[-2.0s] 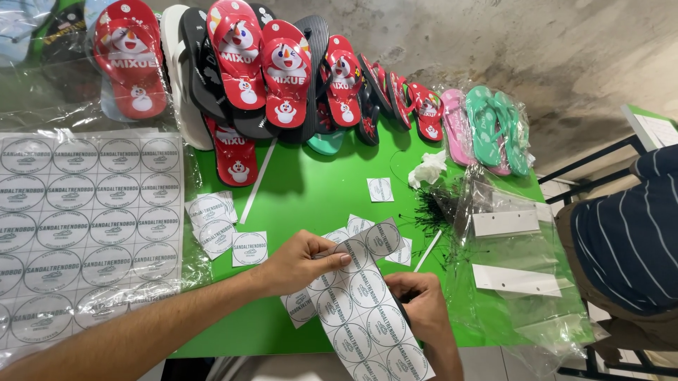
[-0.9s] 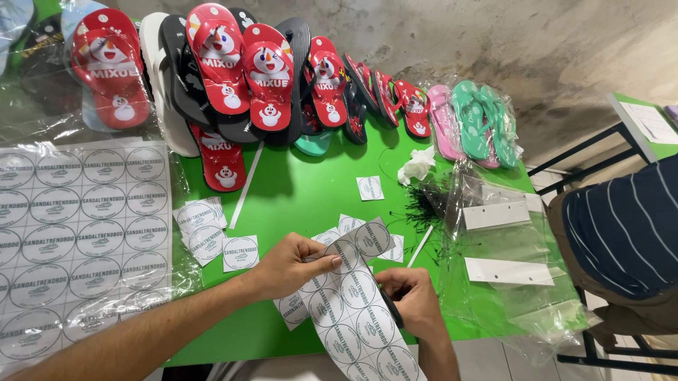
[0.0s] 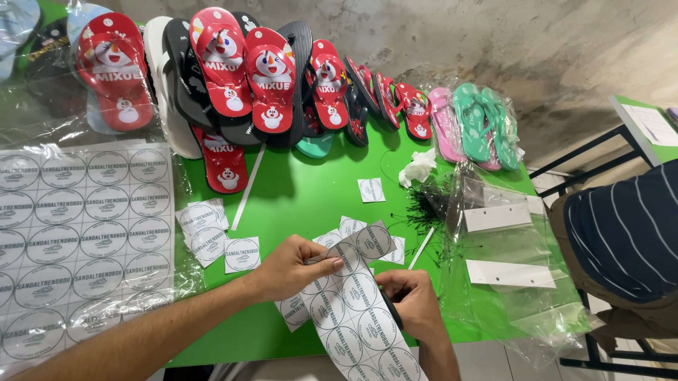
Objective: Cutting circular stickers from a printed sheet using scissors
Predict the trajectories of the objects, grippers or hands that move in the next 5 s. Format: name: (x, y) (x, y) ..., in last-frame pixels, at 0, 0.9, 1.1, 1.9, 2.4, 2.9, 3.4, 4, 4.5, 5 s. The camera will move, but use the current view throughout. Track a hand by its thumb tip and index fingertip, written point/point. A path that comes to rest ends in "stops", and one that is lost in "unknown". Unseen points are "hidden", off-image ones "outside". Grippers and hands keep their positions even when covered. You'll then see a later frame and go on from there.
left hand: (343, 264)/(309, 280) (344, 264)/(305, 276) (344, 265)/(308, 278) (345, 267)/(309, 281) (345, 269)/(308, 281) (346, 269)/(308, 281) (345, 271)/(310, 284) (346, 273)/(312, 287) (344, 274)/(333, 293) (346, 276)/(320, 293)

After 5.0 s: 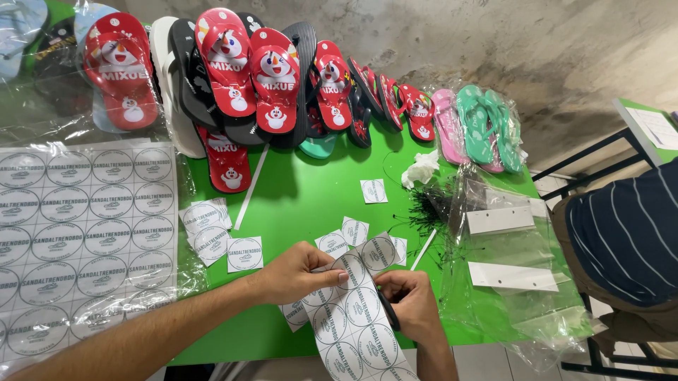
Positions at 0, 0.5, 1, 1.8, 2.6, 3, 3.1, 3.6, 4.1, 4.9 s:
printed sticker sheet strip: (354, 315) (353, 317) (353, 316) (351, 316) (352, 316) (355, 316) (353, 315) (363, 300) (369, 255) (351, 238)
black-handled scissors: (387, 304) (386, 304) (386, 304) (384, 303) (384, 302) (396, 281) (401, 278) (415, 284) (421, 270) (408, 269)
left hand: (349, 277)/(324, 293) (349, 278)/(337, 297) (350, 279)/(327, 297) (349, 280)/(330, 296) (349, 280)/(327, 297) (348, 273)/(324, 289) (346, 271)/(320, 284) (333, 248)/(337, 261) (343, 280)/(356, 259) (336, 256)/(321, 270)
right hand: (362, 302)/(367, 287) (361, 303)/(365, 287) (361, 300)/(365, 286) (361, 302)/(366, 288) (358, 301)/(361, 286) (376, 283)/(378, 277) (388, 284)/(383, 276) (389, 293)/(397, 276) (398, 261)/(412, 252) (387, 263)/(398, 253)

